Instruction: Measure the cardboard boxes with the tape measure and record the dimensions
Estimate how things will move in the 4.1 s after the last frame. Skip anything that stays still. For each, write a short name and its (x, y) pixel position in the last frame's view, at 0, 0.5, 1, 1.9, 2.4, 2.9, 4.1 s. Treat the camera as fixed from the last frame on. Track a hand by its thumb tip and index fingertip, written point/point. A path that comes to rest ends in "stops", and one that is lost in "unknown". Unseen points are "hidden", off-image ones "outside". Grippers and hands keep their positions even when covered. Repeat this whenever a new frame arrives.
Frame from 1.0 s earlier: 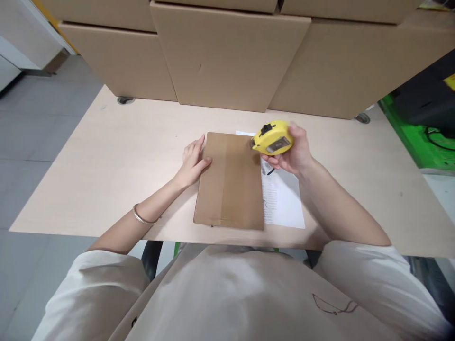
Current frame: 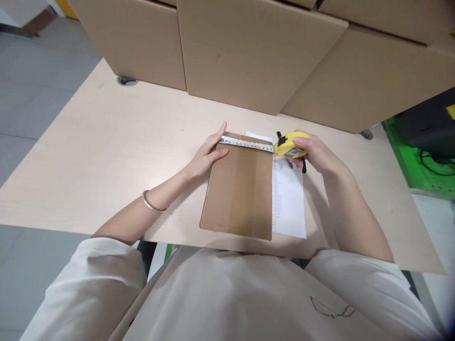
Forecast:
small flat cardboard box: (239, 187) (238, 185) (238, 187) (227, 158) (230, 178) (234, 183) (230, 181)
yellow tape measure: (291, 145) (291, 147) (231, 131) (329, 134) (314, 205) (213, 139) (303, 165)
left hand: (228, 152)/(229, 122) (227, 150)/(224, 119) (229, 148)/(232, 134) unknown
right hand: (280, 139)/(285, 146) (283, 140)/(286, 148) (213, 125)/(231, 129) (332, 116)/(317, 127) (308, 200)/(296, 198) (188, 124)/(213, 135) (292, 155)/(293, 165)

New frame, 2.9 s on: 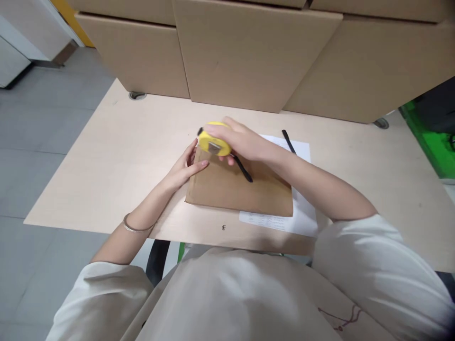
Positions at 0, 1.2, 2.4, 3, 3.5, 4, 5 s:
yellow tape measure: (215, 140) (309, 159) (234, 164) stops
black pen: (289, 142) (289, 142) (289, 142) (317, 128) (319, 135) stops
left hand: (211, 161)/(208, 143) (206, 159)/(196, 131) (201, 182)/(197, 136) (201, 186)/(197, 139) stops
right hand: (191, 129)/(215, 137) (296, 151)/(299, 161) (288, 131)/(291, 140) (286, 141)/(302, 139) (279, 146)/(292, 145) (276, 148)/(292, 148) (274, 147)/(294, 149)

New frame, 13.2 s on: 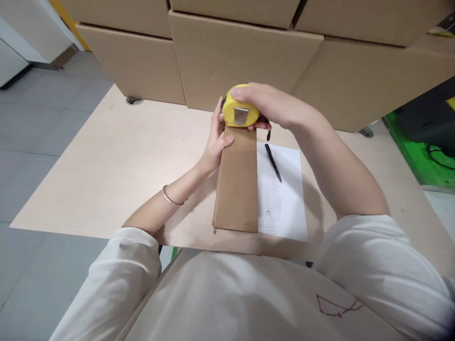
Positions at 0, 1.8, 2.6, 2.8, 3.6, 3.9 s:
small flat cardboard box: (237, 176) (198, 171) (229, 187) stops
yellow tape measure: (240, 107) (292, 115) (230, 138) (211, 138) (277, 146) (277, 148)
left hand: (233, 137)/(238, 104) (194, 140)/(192, 113) (218, 155)/(207, 132) unknown
right hand: (221, 92)/(237, 108) (296, 92)/(280, 113) (217, 118)/(229, 132) (195, 123)/(214, 131) (275, 136)/(276, 147) (276, 135)/(274, 148)

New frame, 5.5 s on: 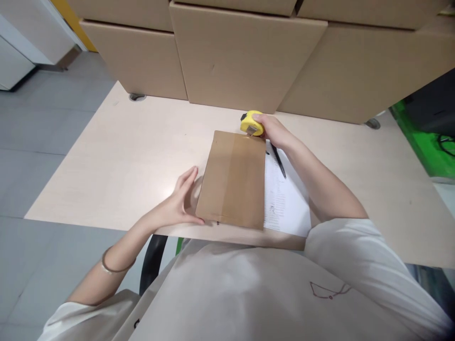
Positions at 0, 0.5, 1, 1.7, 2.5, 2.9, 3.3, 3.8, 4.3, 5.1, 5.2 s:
small flat cardboard box: (233, 179) (235, 158) (238, 165) (238, 169) (236, 167) (234, 166) (234, 167) (235, 167) (233, 171) stops
yellow tape measure: (252, 123) (321, 161) (270, 147) (222, 134) (299, 142) (246, 161) (233, 159) stops
black pen: (278, 160) (278, 160) (278, 160) (278, 160) (278, 160) (278, 160) (278, 160) (282, 152) (303, 127) (310, 139) (310, 138)
left hand: (198, 226)/(195, 168) (190, 134)/(198, 127) (206, 155)/(197, 129) (207, 156)/(199, 126) (207, 153)/(190, 124) (205, 171)/(199, 131) (206, 170)/(204, 131) (205, 170)/(205, 132) (200, 174)/(199, 133) (200, 175)/(194, 135) (200, 173)/(194, 135)
right hand: (246, 107)/(250, 123) (321, 145)/(306, 151) unknown

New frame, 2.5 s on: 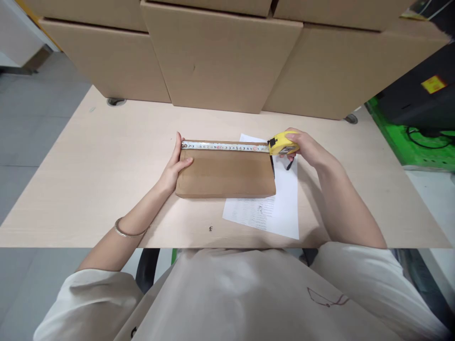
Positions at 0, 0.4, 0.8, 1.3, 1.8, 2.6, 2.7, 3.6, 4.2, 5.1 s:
yellow tape measure: (284, 143) (233, 164) (220, 164) stops
black pen: (272, 164) (272, 164) (272, 164) (269, 152) (287, 127) (294, 139) (295, 138) stops
left hand: (194, 158)/(175, 129) (193, 177)/(185, 135) (194, 176)/(190, 135) (193, 176)/(191, 137) (188, 180)/(185, 138) (188, 181)/(180, 139) stops
right hand: (277, 134)/(282, 141) (227, 179)/(226, 149) (213, 179)/(211, 143) (270, 159)/(274, 167) (268, 133)/(278, 141) (256, 148)/(272, 149) (257, 148)/(272, 149) (261, 149)/(274, 148) (261, 149)/(274, 148) (265, 150)/(276, 148)

